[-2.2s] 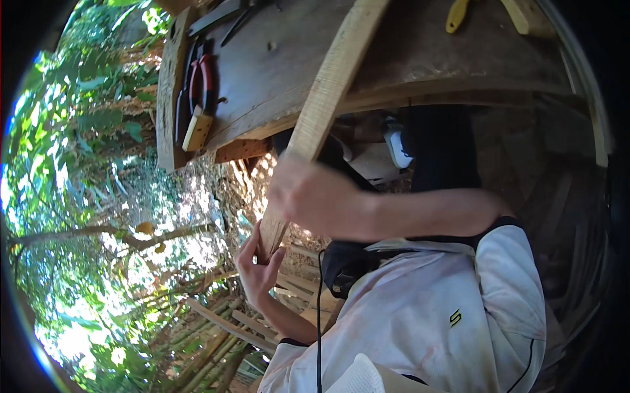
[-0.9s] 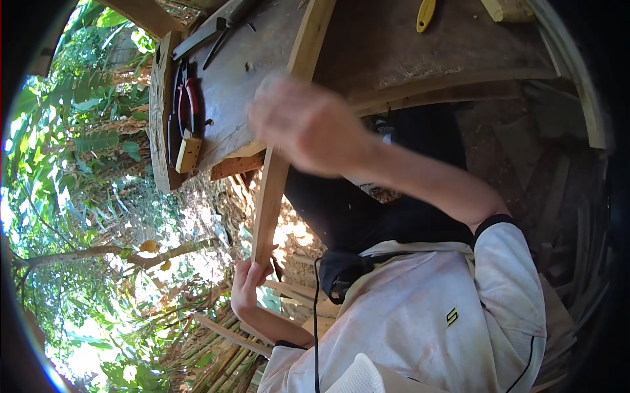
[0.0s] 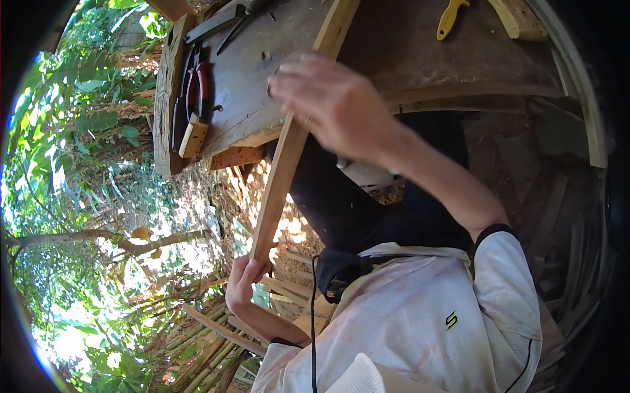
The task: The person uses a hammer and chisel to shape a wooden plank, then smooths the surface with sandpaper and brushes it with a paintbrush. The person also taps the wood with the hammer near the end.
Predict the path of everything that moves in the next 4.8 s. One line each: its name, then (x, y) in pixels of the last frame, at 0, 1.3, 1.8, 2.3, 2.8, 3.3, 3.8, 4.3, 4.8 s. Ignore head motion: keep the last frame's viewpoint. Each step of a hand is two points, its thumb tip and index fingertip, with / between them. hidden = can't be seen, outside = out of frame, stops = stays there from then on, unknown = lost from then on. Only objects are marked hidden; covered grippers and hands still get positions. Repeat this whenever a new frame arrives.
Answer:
long wooden plank: (293, 136) (283, 130) (288, 120) (324, 106) (328, 118) (327, 131) (320, 130) (314, 96) (322, 81)
round sandpaper disc: (285, 86) (311, 33) hidden hidden hidden hidden (341, 81) (315, 112) (314, 113)
left hand: (251, 257)/(269, 246) (225, 306)/(243, 291) (220, 301)/(238, 287) (240, 267)/(269, 260) (255, 235)/(283, 231) (253, 250)/(279, 243) (251, 268)/(281, 257) (240, 280)/(252, 271) (314, 221)/(283, 201)
right hand: (287, 149)/(269, 139) (309, 35)/(303, 27) outside (313, 159)/(298, 146) (300, 209)/(285, 192) (329, 115)/(315, 104) (337, 108)/(328, 99) (315, 139)/(303, 125) (310, 141)/(294, 122)

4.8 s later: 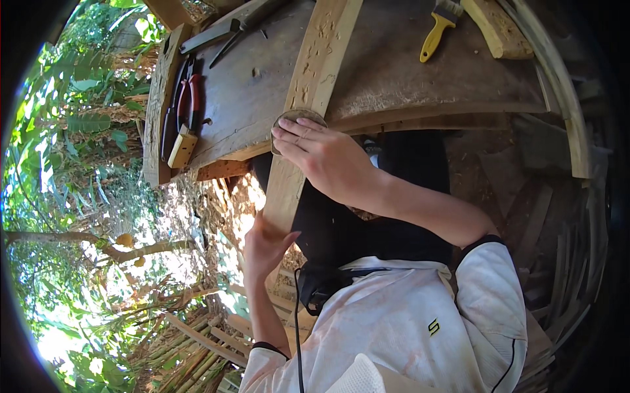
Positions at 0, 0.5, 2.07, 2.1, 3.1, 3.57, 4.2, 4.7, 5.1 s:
long wooden plank: (308, 98) (305, 96) (287, 153) (285, 152) (280, 149) (279, 162) (306, 136) (324, 113) (325, 128)
round sandpaper disc: (298, 131) (293, 133) (328, 68) (330, 66) (307, 54) (267, 133) (344, 48) (312, 131) (283, 169)
left hand: (296, 235)/(267, 214) (284, 250)/(261, 227) (241, 267)/(214, 240) (239, 267)/(211, 241) (220, 264)/(245, 267) (223, 258)/(240, 263) (242, 267)/(239, 259) (250, 273)/(247, 262) (260, 260)/(252, 255)
right hand: (294, 158)/(279, 139) (300, 143)/(285, 133) (347, 64)/(338, 62) (351, 62)/(342, 59) (295, 97)/(292, 93) (265, 144)/(263, 140) (324, 77)/(320, 76) (328, 133)/(316, 122) (290, 191)/(278, 177)

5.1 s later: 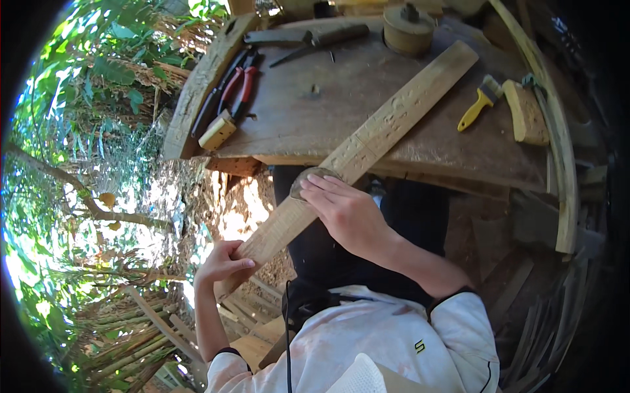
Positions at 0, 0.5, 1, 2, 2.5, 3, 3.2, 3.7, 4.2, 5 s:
long wooden plank: (352, 159) (359, 141) (378, 120) (376, 132) (344, 154) (325, 161) (324, 161) (307, 173) (308, 181) (345, 155)
round sandpaper disc: (316, 185) (378, 118) (280, 199) (347, 149) (371, 131) (377, 119) (372, 127) (418, 92) (360, 137) (410, 103)
left hand: (257, 262)/(249, 256) (257, 255)/(240, 229) (224, 234)/(228, 239) (210, 247)/(227, 250) (197, 261)/(212, 262) (198, 249)/(210, 237) (223, 221)/(236, 215) (197, 239)/(206, 232) (202, 244)/(213, 238) (234, 241)/(252, 235)
right hand: (316, 206)/(309, 190) (369, 128)/(372, 114) (275, 224)/(269, 200) (326, 183)/(323, 157) (361, 161)/(357, 140) (373, 137)/(373, 119) (369, 142)/(366, 125) (397, 119)/(394, 109) (371, 146)/(363, 132) (394, 122)/(391, 107)

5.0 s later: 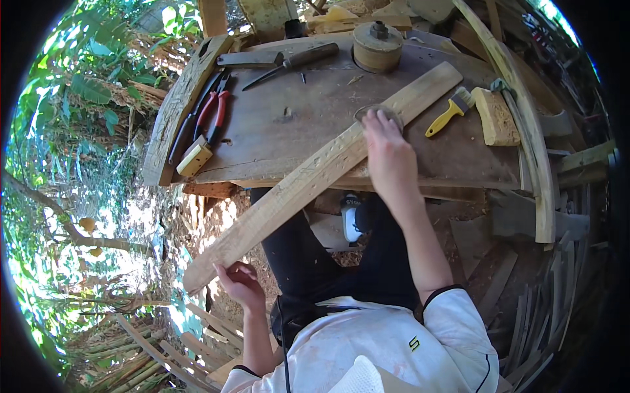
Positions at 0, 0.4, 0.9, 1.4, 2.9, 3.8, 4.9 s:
long wooden plank: (317, 174) (314, 183) (327, 171) (316, 181) (282, 198) (276, 191) (283, 194)
round sandpaper disc: (378, 120) (336, 152) (308, 174) (386, 130) (352, 136) (316, 167) (347, 94)
left hand: (216, 266)/(233, 259) (219, 262)/(235, 259) (227, 259)/(251, 259) (201, 272)/(216, 270) (174, 291)/(188, 293) (187, 255)/(192, 241) (172, 272)/(178, 252)
right hand: (362, 140)/(359, 125) (318, 188)/(310, 166) (301, 209)/(288, 185) (370, 155)/(364, 136) (345, 154)/(340, 143) (324, 174)/(316, 162) (443, 128)/(460, 112)

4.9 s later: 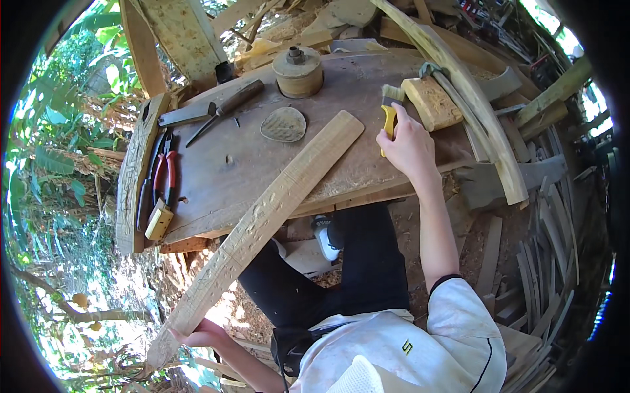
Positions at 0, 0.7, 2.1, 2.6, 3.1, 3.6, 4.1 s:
long wooden plank: (250, 234) (249, 233) (241, 237) (239, 238) (241, 231) (244, 226) (243, 219)
yellow-handled paintbrush: (390, 116) (412, 140) (372, 82) (373, 56) (441, 110) (490, 167) (480, 158)
right hand: (382, 129)/(395, 108) (416, 160)/(423, 142) (384, 54)/(379, 62) (386, 41)/(384, 44) (451, 95)/(453, 105) (498, 140)/(495, 144) (492, 151)/(489, 153)

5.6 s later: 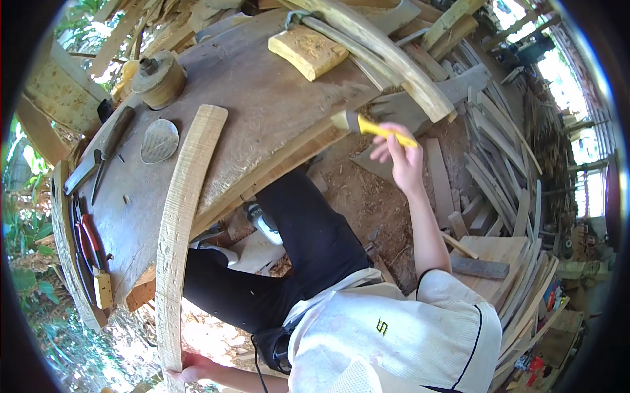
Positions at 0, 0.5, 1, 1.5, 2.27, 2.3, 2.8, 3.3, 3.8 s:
long wooden plank: (173, 244) (174, 239) (172, 237) (180, 245) (188, 242) (190, 240) (187, 237) (187, 239) (185, 254)
yellow-handled paintbrush: (369, 127) (406, 111) (398, 110) (386, 135) (412, 126) (413, 125) (403, 125) (364, 133) (358, 147)
right hand: (395, 133)/(386, 124) (421, 114)/(414, 109) (415, 116)/(408, 113) (395, 147)/(392, 136) (398, 133)/(399, 130) (408, 132)/(408, 129) (414, 134)/(408, 131) (390, 145)/(381, 142) (365, 166)/(355, 162)

